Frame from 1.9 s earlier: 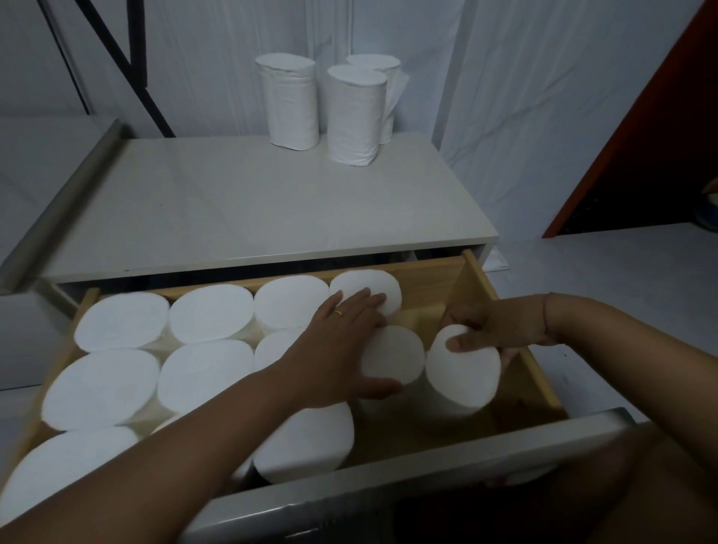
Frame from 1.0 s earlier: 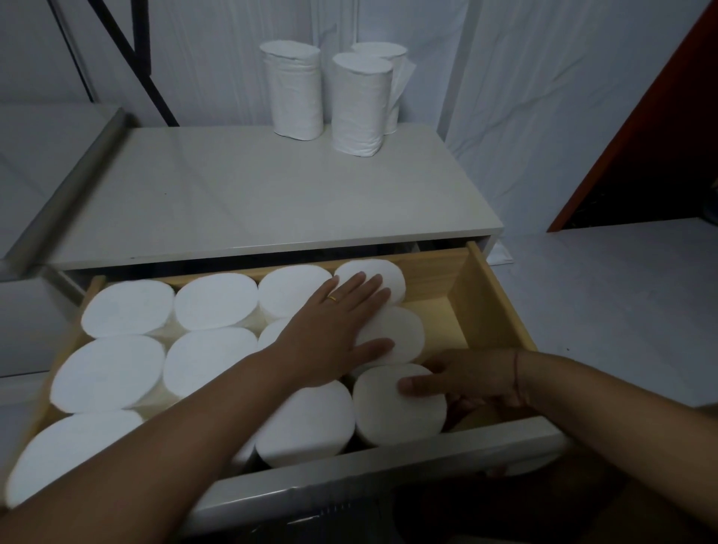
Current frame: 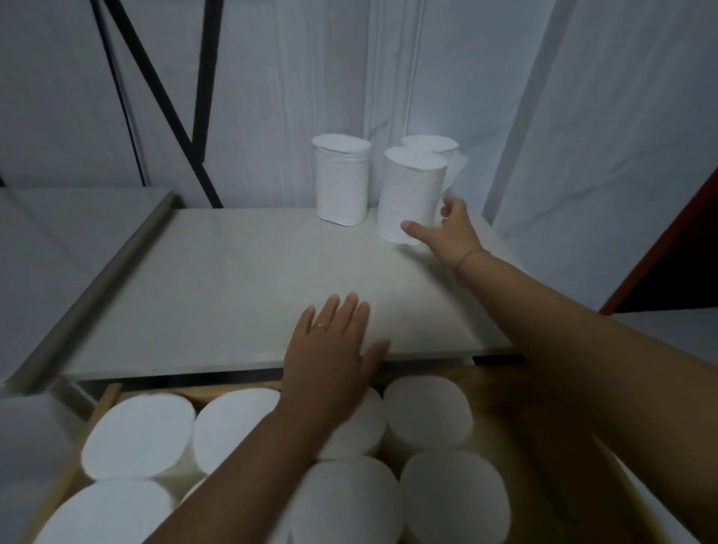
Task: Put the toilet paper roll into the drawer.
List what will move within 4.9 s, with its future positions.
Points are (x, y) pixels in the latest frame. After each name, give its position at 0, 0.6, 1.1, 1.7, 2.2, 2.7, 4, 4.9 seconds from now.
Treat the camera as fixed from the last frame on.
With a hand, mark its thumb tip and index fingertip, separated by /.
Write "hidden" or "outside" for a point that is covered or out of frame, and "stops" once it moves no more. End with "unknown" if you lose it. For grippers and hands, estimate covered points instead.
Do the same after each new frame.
white toilet paper roll: (409, 195) (371, 201) (375, 208) (522, 327) (563, 439) (522, 454) (515, 424) (515, 407)
left hand: (385, 336)/(365, 296) (381, 338)/(363, 305) (380, 339)/(362, 311) (380, 339)/(365, 298) (429, 406)/(410, 339) (432, 416)/(414, 347) (432, 413)/(413, 348) (406, 352)/(385, 294)
right hand: (400, 223)/(440, 201) (372, 207)/(419, 175) (357, 210)/(395, 163) (503, 357)/(527, 250) (530, 460)/(559, 358) (498, 490)/(502, 390) (530, 444)/(511, 366) (451, 313)/(457, 275)

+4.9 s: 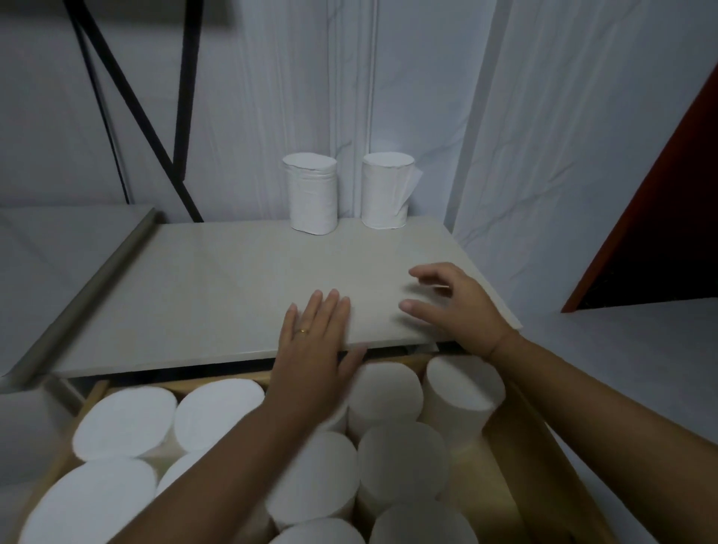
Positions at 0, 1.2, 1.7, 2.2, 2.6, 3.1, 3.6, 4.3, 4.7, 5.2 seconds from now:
white toilet paper roll: (312, 193) (316, 209) (370, 276) (469, 385) (517, 408) (497, 424) (489, 446) (481, 452) stops
left hand: (363, 338)/(345, 291) (312, 299)/(294, 267) (335, 300)/(319, 269) (465, 418)/(446, 344) (515, 434)/(489, 349) (490, 463)/(467, 378) (480, 467)/(468, 392) (430, 444)/(418, 374) (429, 443)/(417, 374) (412, 436)/(405, 368)
right hand: (400, 303)/(407, 272) (302, 223)/(324, 201) (360, 300)/(368, 252) (470, 428)/(458, 333) (524, 449)/(503, 352) (508, 471)/(485, 368) (499, 479)/(483, 389) (490, 483)/(479, 402) (487, 469)/(484, 408) (481, 465)/(474, 396)

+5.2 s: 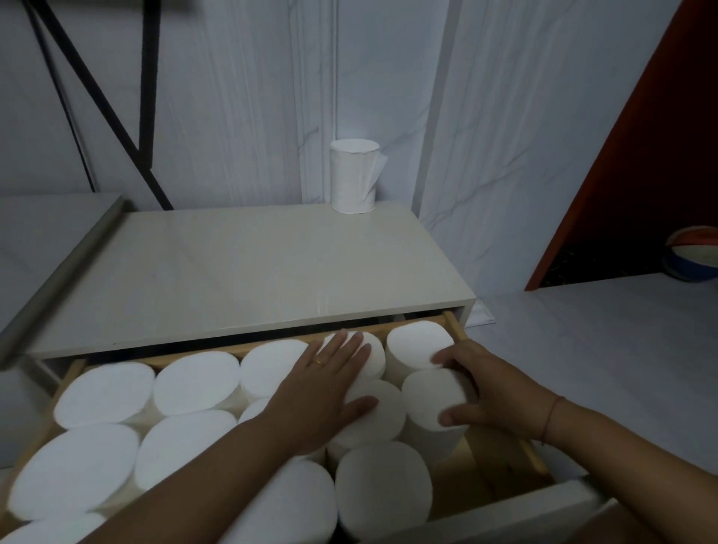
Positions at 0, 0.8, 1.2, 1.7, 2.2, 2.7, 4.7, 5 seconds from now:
white toilet paper roll with a loose sheet: (355, 176) (355, 176) (350, 175) (354, 199) (380, 253) (418, 309) (485, 448) (486, 451)
left hand: (374, 394)/(369, 337) (324, 275)/(305, 248) (324, 276)/(308, 246) (326, 279)/(307, 249) (323, 296)/(322, 271) (417, 297)/(384, 270) unknown
right hand: (434, 415)/(430, 358) (348, 184)/(386, 173) (327, 162)/(377, 134) (334, 190)/(371, 158) (356, 252)/(401, 205) (381, 303)/(444, 239) (496, 394)/(471, 396) (472, 405)/(469, 393)

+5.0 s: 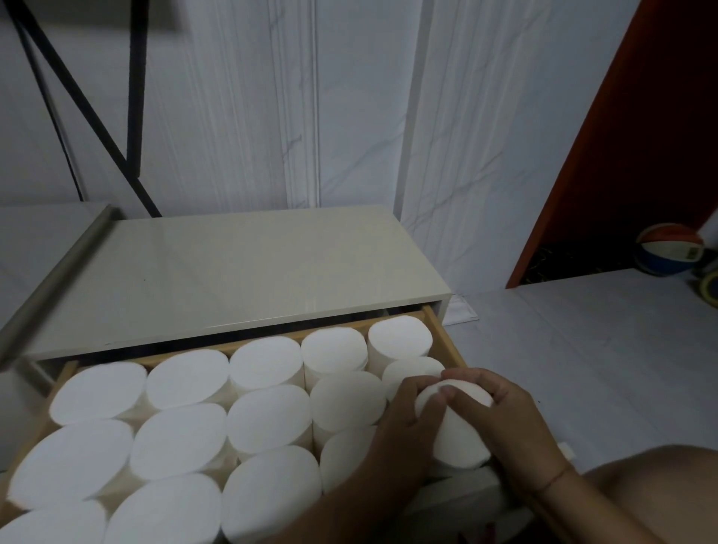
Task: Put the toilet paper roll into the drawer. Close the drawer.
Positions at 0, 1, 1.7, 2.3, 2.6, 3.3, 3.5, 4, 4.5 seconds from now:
white toilet paper roll with a loose sheet: (455, 425) (452, 442) (452, 428) (452, 428) hidden hidden hidden hidden hidden
wooden drawer with a glossy white front: (273, 440) (273, 440) (293, 450) (298, 412) (301, 388) (300, 370) stops
left hand: (444, 389)/(442, 376) (444, 394)/(450, 384) (297, 516)/(299, 419) (250, 403)/(236, 340) (249, 355)/(235, 309) (231, 316)/(231, 321) (229, 314)/(226, 322) stops
right hand: (444, 386)/(441, 375) (449, 398)/(440, 382) (365, 500)/(364, 428) (339, 387)/(350, 331) (342, 331)/(350, 299) (350, 291)/(359, 299) stops

